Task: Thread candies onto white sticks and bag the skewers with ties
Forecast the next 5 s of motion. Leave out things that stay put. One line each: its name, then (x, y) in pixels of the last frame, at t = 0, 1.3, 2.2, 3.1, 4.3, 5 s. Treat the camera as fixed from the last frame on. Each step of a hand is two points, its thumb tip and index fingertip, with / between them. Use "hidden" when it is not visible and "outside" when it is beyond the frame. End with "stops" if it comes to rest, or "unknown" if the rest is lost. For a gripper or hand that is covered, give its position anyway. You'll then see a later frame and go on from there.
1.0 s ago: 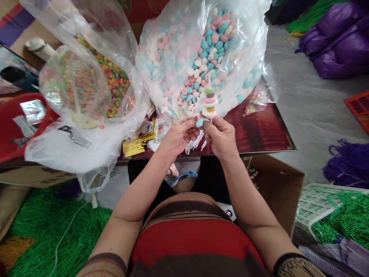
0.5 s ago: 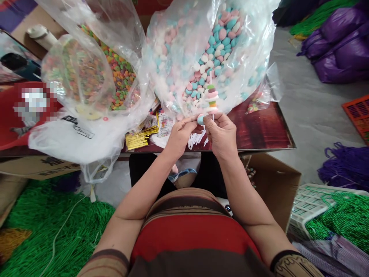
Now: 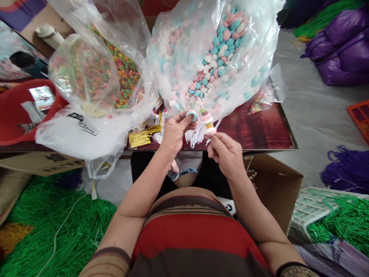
candy skewer on white stick: (208, 125) (201, 139) (199, 135) (267, 129) (269, 125) (269, 125)
blue marshmallow: (192, 115) (195, 121) (189, 121) (261, 118) (264, 114) (264, 114)
clear bag of pastel marshmallows: (212, 55) (212, 55) (212, 55) (212, 55) (205, 49) (207, 56)
left hand: (197, 112)/(193, 113) (196, 121)/(195, 119) (193, 110)/(189, 118) (195, 127)/(194, 123) (178, 100)/(173, 105) (178, 112)/(182, 114)
right hand: (211, 134)/(203, 136) (204, 147)/(198, 150) (205, 143)/(202, 145) (272, 135)/(264, 138) (196, 115)/(198, 113) (191, 102)/(186, 103)

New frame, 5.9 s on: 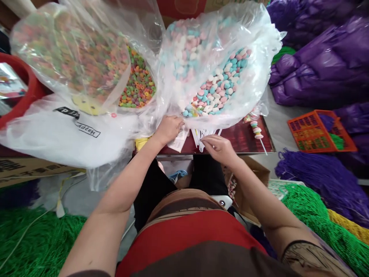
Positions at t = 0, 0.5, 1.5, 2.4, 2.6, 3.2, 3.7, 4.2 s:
clear bag of pastel marshmallows: (216, 68) (215, 65) (232, 69) (235, 74) stops
bunch of white sticks: (202, 137) (212, 131) (229, 128) (233, 136) (230, 137) (227, 143) stops
white skewer stick: hidden hidden hidden hidden hidden hidden (238, 144) (262, 135)
left hand: (182, 124)/(182, 126) (180, 119)/(182, 123) (171, 120)/(170, 120) (194, 132)/(196, 128) (198, 135)/(198, 130) (202, 136)/(201, 129) (191, 121)/(190, 121) (191, 123)/(190, 125)
right hand: (204, 140)/(198, 141) (190, 132)/(187, 128) (212, 132)/(205, 126) (235, 127)/(235, 121) (235, 127)/(237, 122) (226, 130)/(222, 130) (231, 133)/(228, 128) (242, 131)/(236, 127)

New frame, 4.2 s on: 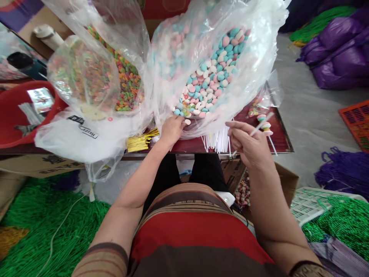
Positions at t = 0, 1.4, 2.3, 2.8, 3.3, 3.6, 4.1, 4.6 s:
white skewer stick: (254, 132) (201, 120) (203, 149) (210, 157) (210, 156) (196, 148) (209, 133) (210, 132)
white and pink marshmallow: hidden (188, 124) (189, 125) (193, 133) (193, 136) (185, 133) (207, 127) (208, 127)
left hand: (184, 122)/(184, 124) (192, 122)/(190, 120) (193, 124)/(190, 120) (195, 135)/(195, 130) (194, 139)/(196, 133) (187, 136)/(190, 130) (187, 114)/(192, 114) (183, 113)/(185, 112)
right hand: (230, 128)/(225, 123) (191, 119)/(191, 119) (196, 141)/(189, 141) (200, 144)/(192, 147) (196, 142)/(190, 147) (190, 145)/(187, 149) (206, 130)/(203, 137) (207, 131)/(202, 137)

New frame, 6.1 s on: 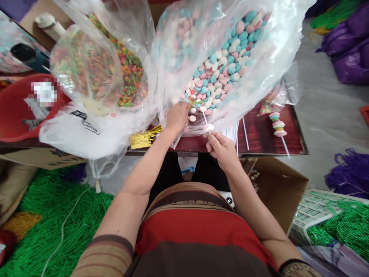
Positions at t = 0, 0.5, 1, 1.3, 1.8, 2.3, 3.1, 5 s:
white skewer stick: (210, 133) (201, 131) (203, 130) (202, 137) (204, 139) (222, 126) (208, 115) hidden
white and pink marshmallow: (208, 128) (199, 126) (202, 124) (200, 132) (203, 133) (222, 121) (205, 112) hidden
orange gummy ring: hidden (189, 111) (200, 119) (197, 127) (202, 130) (222, 117) (203, 109) hidden
green gummy ring: hidden hidden hidden (191, 114) (201, 127) (222, 115) (201, 107) hidden
left hand: (186, 108)/(188, 108) (189, 112)/(189, 113) (196, 118)/(197, 121) (192, 107)/(188, 113) (205, 123)/(202, 120) (192, 111)/(194, 113) (191, 123)/(195, 120) (197, 116)/(197, 118)
right hand: (207, 132)/(202, 137) (199, 130)/(196, 137) (201, 128)/(196, 134) (200, 135)/(195, 141) (200, 135)/(197, 143) (217, 122)/(213, 129) (206, 116)/(204, 113) unknown

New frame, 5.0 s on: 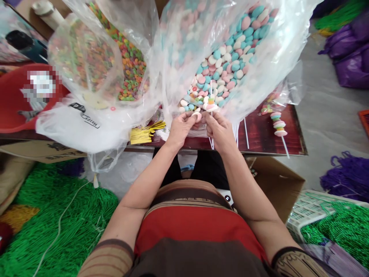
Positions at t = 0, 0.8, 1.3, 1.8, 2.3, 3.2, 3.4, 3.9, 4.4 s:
white skewer stick: hidden (209, 140) (212, 139) (210, 137) (223, 128) (223, 130) (222, 130) (221, 130) (218, 130)
white and pink marshmallow: hidden (207, 135) (210, 134) (209, 133) (222, 124) (223, 126) (222, 126) (220, 126) (218, 126)
orange gummy ring: hidden (205, 131) (207, 131) (208, 129) (222, 119) (222, 122) (221, 122) (219, 122) (217, 123)
green gummy ring: hidden (204, 129) (205, 129) (213, 123) (221, 116) (222, 120) (220, 120) (218, 120) (216, 120)
pink marshmallow: (197, 116) (195, 113) (199, 120) (207, 124) (220, 111) (221, 113) (220, 113) (218, 113) (215, 114)
left hand: (199, 112)/(199, 115) (198, 112)/(198, 109) (200, 119)/(202, 116) (202, 128)/(212, 120) (195, 97)/(198, 98) (189, 108)/(192, 110) (187, 109)/(189, 112) (191, 113)/(192, 112) (190, 109)/(191, 111)

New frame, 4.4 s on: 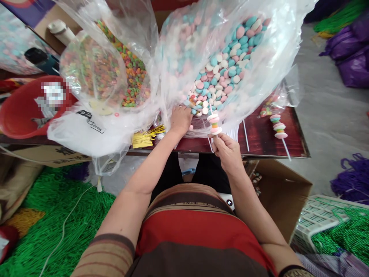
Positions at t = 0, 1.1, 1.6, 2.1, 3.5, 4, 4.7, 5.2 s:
white skewer stick: (217, 134) (209, 138) (208, 142) (205, 141) (221, 106) (210, 109) hidden hidden
white and pink marshmallow: (216, 130) (207, 134) (206, 139) (204, 138) (221, 101) (208, 104) hidden hidden
orange gummy ring: (215, 126) (205, 131) (204, 135) (202, 134) (219, 96) (206, 101) hidden hidden
green gummy ring: (214, 124) (205, 129) (203, 133) (201, 132) (219, 94) (205, 99) hidden hidden
pink marshmallow: (213, 119) (203, 124) (201, 129) (200, 127) (218, 88) (203, 95) hidden hidden
light green gummy ring: hidden (193, 113) (193, 115) (195, 114) (217, 81) (201, 91) hidden hidden
left hand: (189, 114)/(191, 115) (195, 116)/(196, 111) (194, 117)/(196, 117) (195, 115)/(198, 115) (195, 113)/(196, 110) (190, 113)/(193, 113) (192, 111)/(197, 110) (200, 107)/(201, 112)
right hand: (213, 134)/(207, 138) (205, 137)/(198, 140) (205, 142)/(200, 147) (202, 143)/(196, 146) (211, 104)/(211, 113) (205, 109)/(204, 112) unknown

